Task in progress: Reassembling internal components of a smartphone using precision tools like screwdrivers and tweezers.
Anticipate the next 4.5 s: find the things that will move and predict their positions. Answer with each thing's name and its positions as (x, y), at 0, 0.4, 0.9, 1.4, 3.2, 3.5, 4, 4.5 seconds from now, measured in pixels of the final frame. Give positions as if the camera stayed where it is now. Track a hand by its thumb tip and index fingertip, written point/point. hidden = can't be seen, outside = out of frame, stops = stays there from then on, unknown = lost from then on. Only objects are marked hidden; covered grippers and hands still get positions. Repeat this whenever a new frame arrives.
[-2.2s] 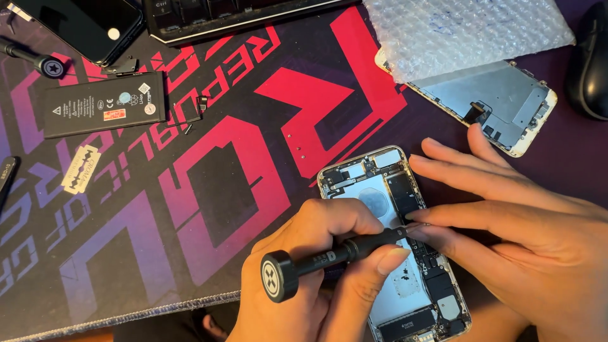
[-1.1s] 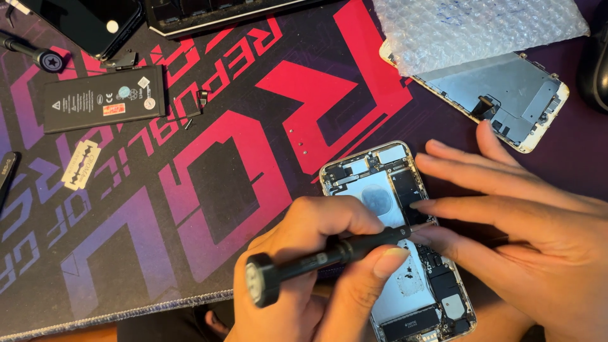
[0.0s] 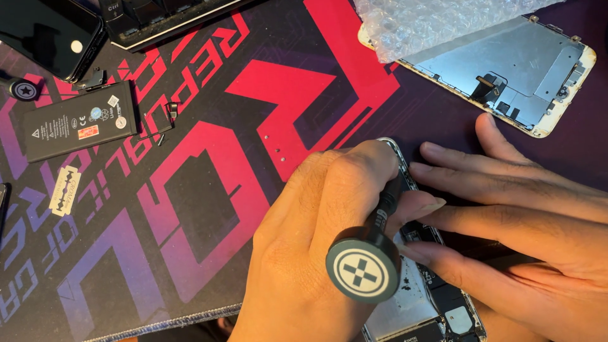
black precision screwdriver with cross-marked cap: (382, 220) (425, 230) hidden hidden (244, 240) (310, 301) (344, 299) (341, 303)
opened smartphone chassis: (407, 256) (428, 303) (421, 291) (419, 292) (357, 220) (379, 222) (396, 214) (394, 214)
tiny screw: (282, 159) (282, 159) hidden hidden (279, 153) (417, 250) (455, 246) (458, 248)
left hand: (406, 205)/(400, 158) (398, 200)/(402, 187) (425, 175)/(444, 107) (424, 190)/(435, 131) (267, 220)/(262, 188) (381, 284)/(365, 266) (422, 289)/(399, 263) (418, 296)/(395, 264)
right hand: (411, 247)/(411, 206) (413, 238)/(414, 207) (415, 231)/(410, 206) (413, 221)/(416, 196) unknown

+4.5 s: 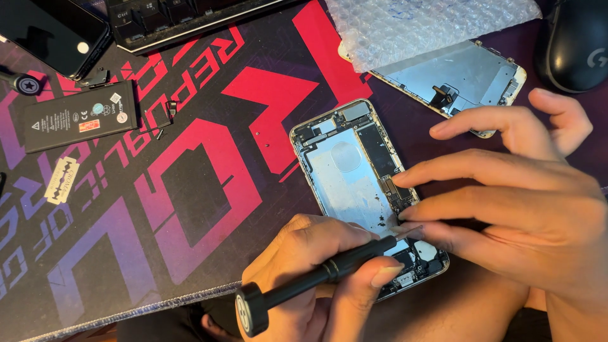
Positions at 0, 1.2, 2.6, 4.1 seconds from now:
black precision screwdriver with cross-marked cap: (325, 272) (332, 274) (356, 288) (352, 291)
left hand: (387, 261)/(370, 240) (391, 260)/(375, 238) (421, 276)/(396, 263) (415, 276)/(396, 266)
right hand: (416, 220)/(410, 220) (415, 218)/(405, 188) (417, 231)/(412, 216) (417, 231)/(415, 213)

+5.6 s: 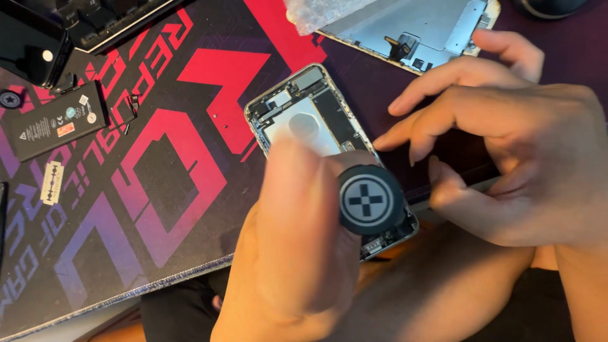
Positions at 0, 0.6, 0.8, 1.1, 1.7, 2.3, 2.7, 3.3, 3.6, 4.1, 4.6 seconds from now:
black precision screwdriver with cross-marked cap: (367, 198) (387, 176) (396, 173) (407, 185) (328, 181) (157, 203) (173, 198) (295, 280) (291, 267) (284, 266) (286, 271)
opened smartphone chassis: (331, 157) (308, 112) (311, 124) (311, 125) (335, 173) (337, 167) (337, 167) (322, 167) stops
tiny screw: (225, 126) (225, 126) (225, 126) (225, 126) (225, 126) (225, 126) (228, 127) (326, 168) (392, 195) stops
left hand: (361, 210)/(343, 139) (332, 250)/(326, 196) (348, 244)/(334, 187) (359, 231)/(337, 170) (365, 172)/(327, 93) (176, 178)/(166, 163) (189, 174)/(177, 159) (333, 300)/(355, 256) (361, 261)/(344, 228) (354, 253)/(320, 229) (357, 254)/(323, 227)
right hand: (436, 166)/(423, 163) (443, 166)/(426, 163) (445, 165)/(417, 155) (452, 165)/(428, 158) (433, 171)/(414, 156) unknown

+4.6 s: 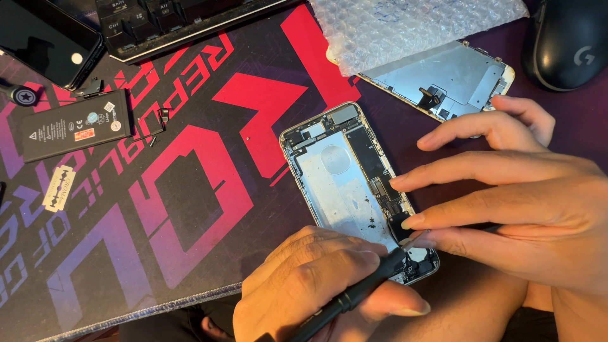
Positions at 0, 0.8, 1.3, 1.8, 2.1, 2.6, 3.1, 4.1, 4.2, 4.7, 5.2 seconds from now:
black precision screwdriver with cross-marked cap: (344, 301) (333, 302) (351, 239) (354, 222) (359, 217) hidden hidden (163, 246) (127, 259) (208, 241) (198, 239)
opened smartphone chassis: (358, 195) (359, 195) (361, 202) (362, 204) (361, 203) (366, 204) (380, 224) (359, 203) (360, 203) (355, 213) (367, 212)
left hand: (418, 288)/(380, 259) (416, 299)/(379, 266) (409, 214)/(367, 195) (408, 198)/(359, 187) (409, 195)/(365, 191) (379, 192)/(353, 102) (450, 174)/(453, 116) (289, 209)/(233, 141) (202, 222)/(151, 189) (228, 200)/(214, 185) (221, 227)/(226, 175)
right hand: (416, 229)/(411, 226) (412, 238)/(403, 210) (411, 236)/(454, 238) (411, 239)/(452, 238) (410, 234)/(452, 238) (404, 237)/(452, 227) (406, 244)/(461, 233) (404, 248)/(444, 227) (409, 243)/(437, 217) (341, 180)/(317, 125) (372, 174)/(346, 129)

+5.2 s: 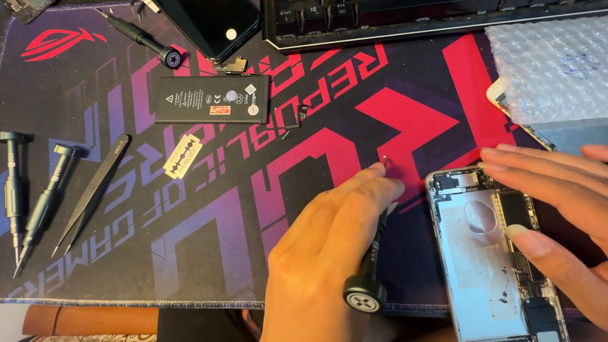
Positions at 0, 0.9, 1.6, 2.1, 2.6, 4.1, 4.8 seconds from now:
black precision screwdriver with cross-marked cap: (372, 255) (353, 252) (329, 245) (194, 188) (157, 197) stops
opened smartphone chassis: (494, 261) (497, 275) (497, 286) hidden hidden hidden (458, 270)
black tweezers: (93, 193) (93, 193) (93, 193) (93, 193) (60, 162) (397, 224) (394, 228)
left hand: (429, 255)/(407, 193) (398, 220)/(387, 201) (370, 219)/(359, 197) (141, 234)/(152, 249) (54, 200)/(55, 192) (419, 194)/(407, 179) (418, 199)/(414, 179)
right hand: (517, 224)/(484, 166) (480, 242)/(466, 156) (440, 246)/(409, 158) unknown

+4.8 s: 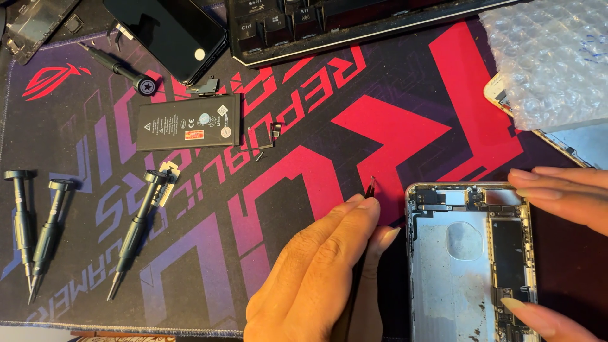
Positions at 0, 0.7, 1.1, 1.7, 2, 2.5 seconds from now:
black tweezers: (359, 261) (354, 262) (354, 263) (349, 258) (346, 260) (341, 260)
left hand: (385, 228)/(379, 206) (384, 222)/(376, 201) (381, 224)/(375, 202) (373, 221)/(378, 195) (358, 231)/(365, 189) (356, 226)/(355, 193)
right hand: (570, 234)/(519, 196) (569, 209)/(514, 186) (561, 202)/(515, 181) (567, 211)/(510, 185) (573, 224)/(515, 188) (575, 230)/(516, 191)

